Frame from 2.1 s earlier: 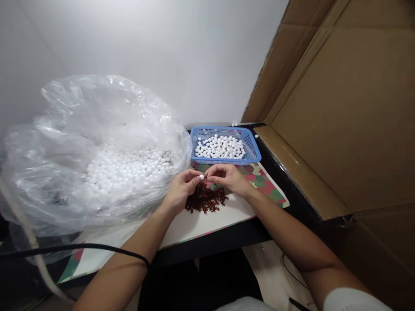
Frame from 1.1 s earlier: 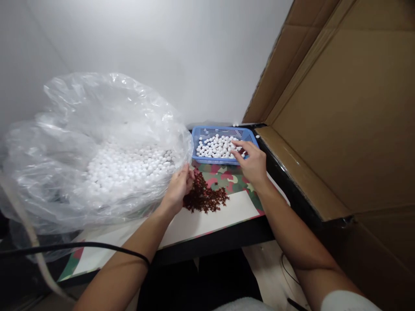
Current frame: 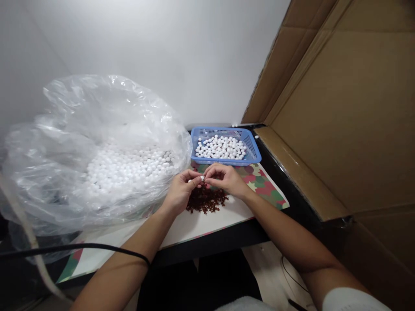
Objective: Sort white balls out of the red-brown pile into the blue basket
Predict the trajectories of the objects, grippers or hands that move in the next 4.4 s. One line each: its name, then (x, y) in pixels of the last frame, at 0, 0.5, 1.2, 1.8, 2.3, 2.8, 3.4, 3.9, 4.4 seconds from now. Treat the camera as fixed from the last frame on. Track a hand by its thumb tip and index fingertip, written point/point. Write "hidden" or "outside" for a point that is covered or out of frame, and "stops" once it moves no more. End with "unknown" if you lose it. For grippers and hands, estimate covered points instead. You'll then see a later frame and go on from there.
small white ball: hidden hidden (198, 181) (201, 181) (197, 180) (208, 150) hidden hidden hidden
left hand: (204, 178)/(203, 179) (202, 172)/(194, 173) (206, 182)/(200, 179) (206, 181)/(198, 177) (203, 180)/(195, 175) (167, 159)/(166, 158) (145, 155)/(146, 154) (200, 170)/(201, 171) (202, 171)/(201, 175)
right hand: (205, 181)/(207, 181) (207, 175)/(204, 171) (211, 181)/(209, 184) (204, 178)/(203, 178) (203, 182)/(199, 180) (210, 152)/(209, 150) (208, 183)/(204, 186) (208, 183)/(207, 184) (206, 176)/(206, 176)

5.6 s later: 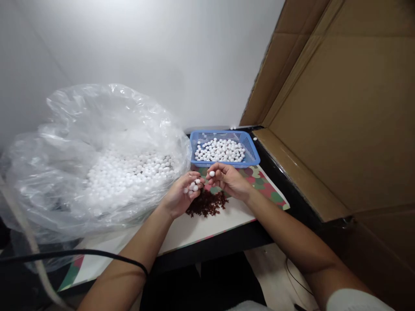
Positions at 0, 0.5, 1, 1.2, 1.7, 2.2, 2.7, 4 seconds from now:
small white ball: hidden hidden hidden hidden (194, 176) (197, 178) (200, 180) (208, 173)
left hand: (199, 178)/(200, 176) (199, 178)/(200, 176) (194, 170)/(195, 172) (196, 172)/(198, 174) (196, 174)/(198, 174) (199, 174)/(200, 178) stops
right hand: (216, 172)/(210, 172) (214, 168)/(207, 170) (207, 181)/(205, 181) (206, 185)/(203, 185) (206, 185)/(205, 185) (204, 180)/(206, 179) (202, 179)/(205, 180) (206, 178)/(205, 171)

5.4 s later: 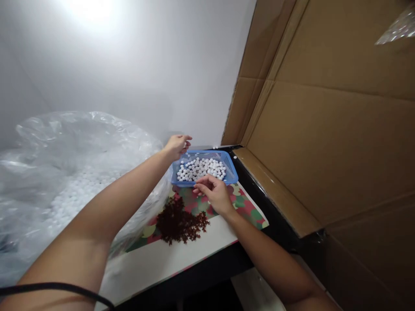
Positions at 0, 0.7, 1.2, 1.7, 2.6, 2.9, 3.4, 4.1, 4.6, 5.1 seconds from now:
handful of white balls: hidden (175, 214) (176, 216) (176, 214) (170, 210) (169, 207) (169, 208) (170, 209) hidden hidden
small white ball: hidden hidden hidden hidden (173, 199) (177, 202) (179, 203) (180, 205) (191, 201) hidden
left hand: (190, 139)/(192, 141) (180, 198)/(183, 208) (180, 200)/(180, 207) (180, 198)/(180, 206) (174, 195)/(177, 199) (180, 200)/(180, 200) (181, 203)/(181, 204) (182, 205)/(182, 209) (177, 198)/(176, 205) (181, 204)/(179, 204)
right hand: (196, 184)/(197, 184) (185, 204)/(186, 204) (184, 207)/(185, 207) (180, 207)/(177, 204) (186, 210)/(185, 209) (192, 205)/(189, 205) (185, 205)/(186, 203) (181, 207)/(184, 206) (188, 198)/(188, 200) (190, 209)/(189, 211)

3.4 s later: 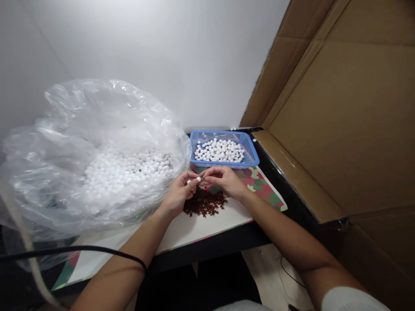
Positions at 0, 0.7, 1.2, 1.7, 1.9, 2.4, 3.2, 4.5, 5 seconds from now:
small white ball: (198, 179) (199, 181) (210, 178) hidden hidden hidden hidden hidden hidden
right hand: (205, 180)/(205, 179) (201, 182)/(203, 182) (208, 174)/(207, 176) (207, 186)/(206, 187) (204, 178)/(206, 180) (202, 178)/(203, 182) stops

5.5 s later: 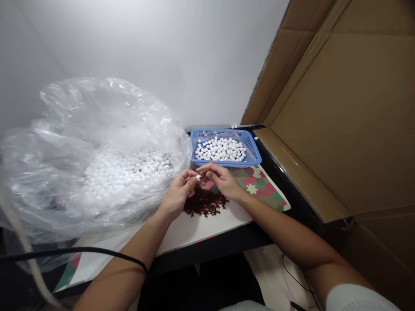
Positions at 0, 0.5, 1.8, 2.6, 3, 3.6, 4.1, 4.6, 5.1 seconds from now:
left hand: (199, 176)/(199, 178) (193, 172)/(195, 176) (202, 179)/(201, 178) (200, 180)/(197, 182) (198, 168)/(196, 169) (197, 177)/(200, 168) (195, 174)/(199, 180) (206, 181)/(204, 181) (204, 180)/(200, 181)
right hand: (205, 174)/(198, 172) (203, 179)/(200, 173) (206, 177)/(207, 178) (202, 180)/(200, 180) (208, 168)/(208, 171) (207, 177)/(205, 174) (206, 174)/(206, 173) (205, 175)/(205, 174) (203, 178)/(202, 176)

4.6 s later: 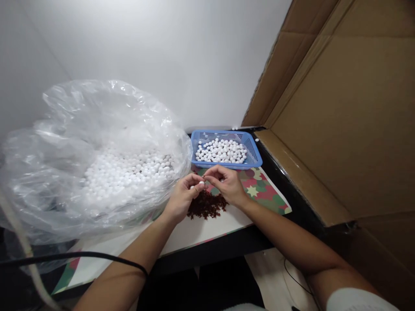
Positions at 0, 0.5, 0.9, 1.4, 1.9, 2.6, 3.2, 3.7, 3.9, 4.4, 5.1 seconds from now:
small white ball: (202, 183) (201, 182) (201, 183) (206, 168) hidden hidden hidden hidden hidden hidden hidden
small white ball: hidden hidden hidden hidden (187, 172) (197, 177) (198, 181) (206, 162) (225, 134) hidden hidden
left hand: (207, 183)/(204, 183) (204, 182)/(200, 182) (204, 182)/(199, 184) (197, 176)/(196, 175) (191, 172)/(190, 169) (199, 180)/(197, 175) (200, 182)/(199, 178) (181, 168)/(176, 167) (149, 160)/(140, 158) (145, 158)/(140, 159) (184, 158)/(184, 161)
right hand: (205, 177)/(205, 176) (204, 180)/(203, 178) (204, 181)/(200, 182) (205, 169)/(208, 165) (202, 178)/(196, 180) (203, 180)/(203, 180) (201, 182)/(204, 181) (208, 165)/(204, 159) (226, 142)/(223, 135) (198, 192)/(194, 193) (203, 186)/(201, 187)

